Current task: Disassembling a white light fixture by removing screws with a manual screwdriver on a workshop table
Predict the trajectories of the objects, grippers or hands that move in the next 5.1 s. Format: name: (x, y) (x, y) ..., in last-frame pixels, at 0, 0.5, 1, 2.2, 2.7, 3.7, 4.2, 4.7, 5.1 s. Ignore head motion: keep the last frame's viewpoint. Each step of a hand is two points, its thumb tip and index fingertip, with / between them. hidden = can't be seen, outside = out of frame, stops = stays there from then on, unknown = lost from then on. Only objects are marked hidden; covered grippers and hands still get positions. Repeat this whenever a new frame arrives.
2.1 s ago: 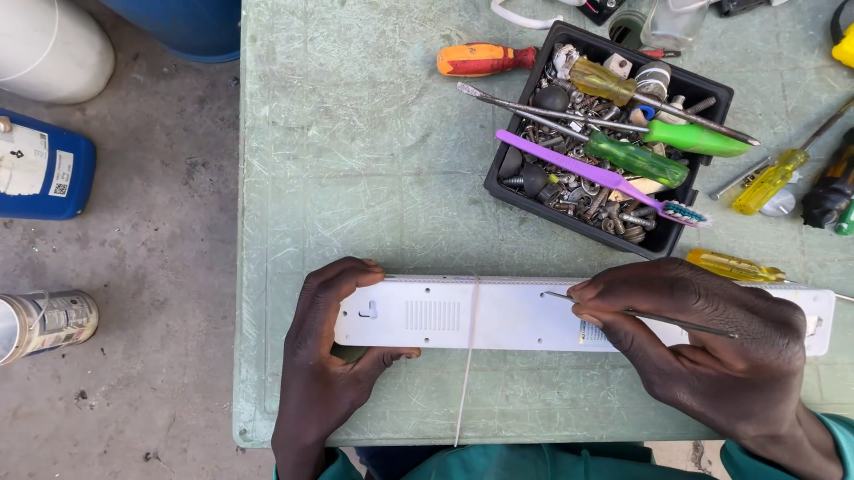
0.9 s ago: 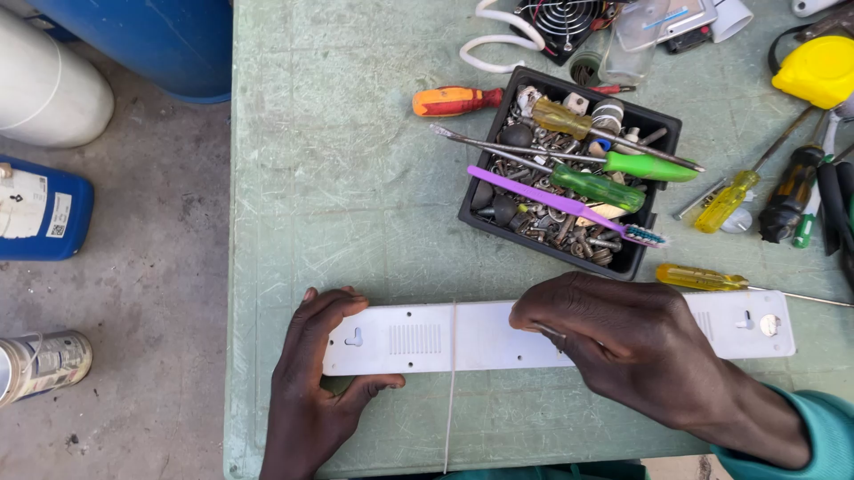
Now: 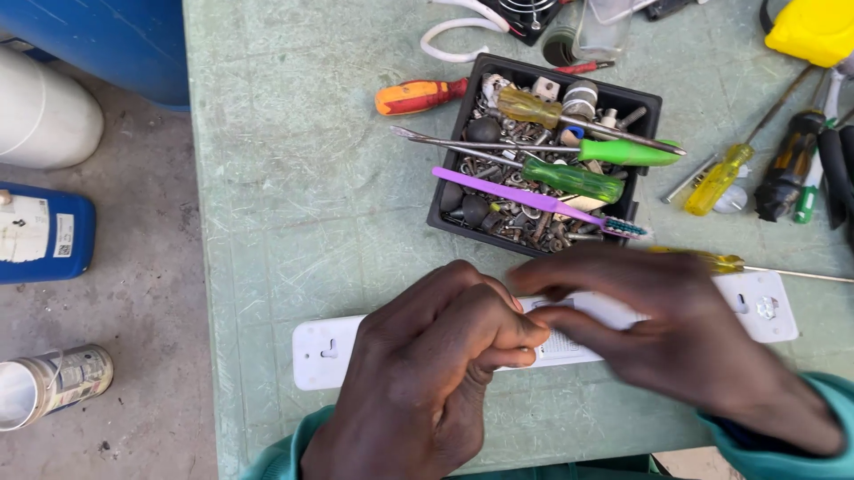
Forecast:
white light fixture: (550, 333) (550, 333) (550, 333) (550, 333) (506, 335) (514, 338) (530, 333) (533, 349) (541, 363)
thin metal screwdriver: hidden hidden hidden hidden (484, 329) hidden hidden outside outside
left hand: (505, 326)/(530, 340) (523, 314)/(517, 349) (498, 305)/(488, 328) (510, 320)/(480, 336) (488, 393)/(463, 308) (489, 384)/(466, 306) (491, 374)/(469, 305) (492, 373)/(471, 316) (485, 373)/(474, 329)

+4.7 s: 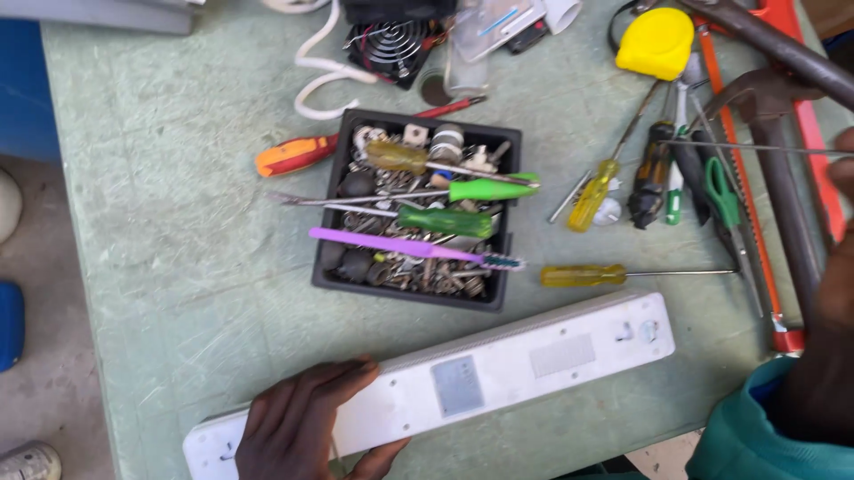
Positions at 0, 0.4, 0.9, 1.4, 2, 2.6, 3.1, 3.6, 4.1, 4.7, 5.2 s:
white light fixture: (434, 392) (447, 402) (442, 409) (433, 417) (411, 398) (435, 448) (435, 448) (435, 448) (435, 448) (425, 429) (419, 424)
thin metal screwdriver: (754, 147) (777, 144) (566, 219) (569, 242) stops
long yellow-handled screwdriver: (627, 273) (627, 273) (627, 273) (627, 273) (616, 282) outside outside outside outside (731, 425) (652, 426)
left hand: (401, 422)/(368, 370) (397, 423)/(376, 380) (402, 447)/(374, 394) (391, 454)/(367, 395) (363, 450)/(349, 375) outside outside outside outside/(549, 464) (530, 452)/(493, 374) (527, 451)/(489, 368)
right hand: outside/(841, 150) (674, 219)/(715, 232) (590, 253)/(627, 254) (747, 265)/(754, 261) (639, 309)/(633, 280) outside outside outside outside (737, 470)/(765, 399) (629, 456)/(638, 401)

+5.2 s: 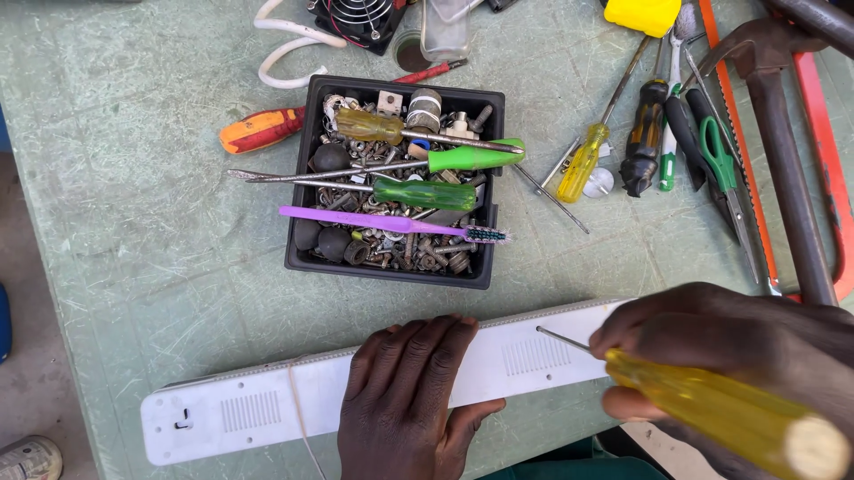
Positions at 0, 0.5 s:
left hand: (508, 403)/(469, 323) (515, 419)/(469, 319)
right hand: (609, 400)/(616, 340) (648, 401)/(579, 358)

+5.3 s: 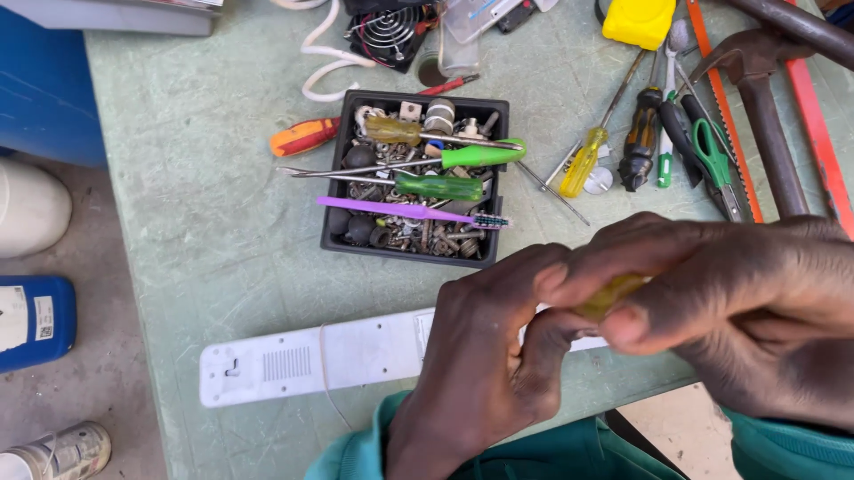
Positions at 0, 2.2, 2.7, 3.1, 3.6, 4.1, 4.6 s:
white light fixture: (407, 344) (432, 339) (426, 344) (421, 346) (419, 343) (421, 349) (417, 361)
long yellow-handled screwdriver: (600, 301) hidden hidden hidden (622, 394) (569, 374) (656, 456)
left hand: (566, 309)/(572, 305) (529, 368)/(509, 303) (527, 373)/(509, 304) (524, 376)/(506, 306) (524, 375)/(508, 306) (529, 380)/(511, 309) (600, 402)/(594, 414)

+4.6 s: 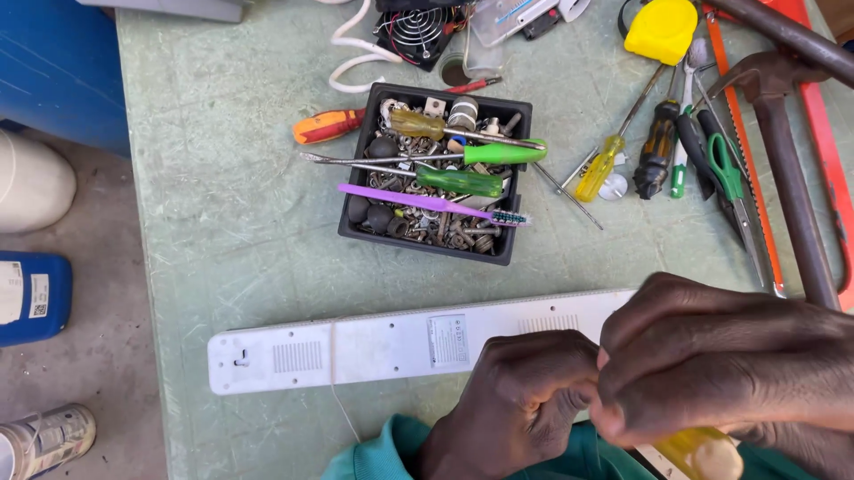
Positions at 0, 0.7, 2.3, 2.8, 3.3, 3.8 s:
long yellow-handled screwdriver: (660, 433) (635, 386) (633, 381) (655, 391) (629, 376) (639, 371)
left hand: (606, 385)/(597, 399) (594, 360)/(621, 368) (513, 343)/(567, 323) (510, 355)/(561, 330) (514, 354)/(559, 334) (541, 360)/(560, 337)
right hand: (698, 462)/(609, 436) (706, 397)/(671, 371) (712, 451)/(688, 361) (691, 465)/(684, 356) (702, 460)/(716, 424) outside/(731, 346)

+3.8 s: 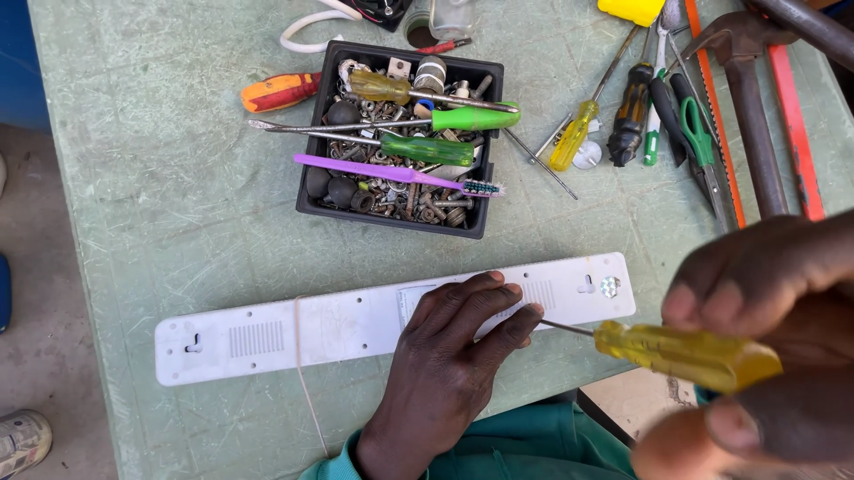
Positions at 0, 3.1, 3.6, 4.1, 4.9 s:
white light fixture: (395, 320) (435, 283) (428, 295) (400, 324) (450, 324)
long yellow-handled screwdriver: (621, 341) hidden hidden (772, 260) (649, 213)
left hand: (519, 336)/(539, 311) (545, 294)/(540, 281) (535, 313)/(535, 296) (298, 352)/(250, 299) (270, 382)/(198, 317)

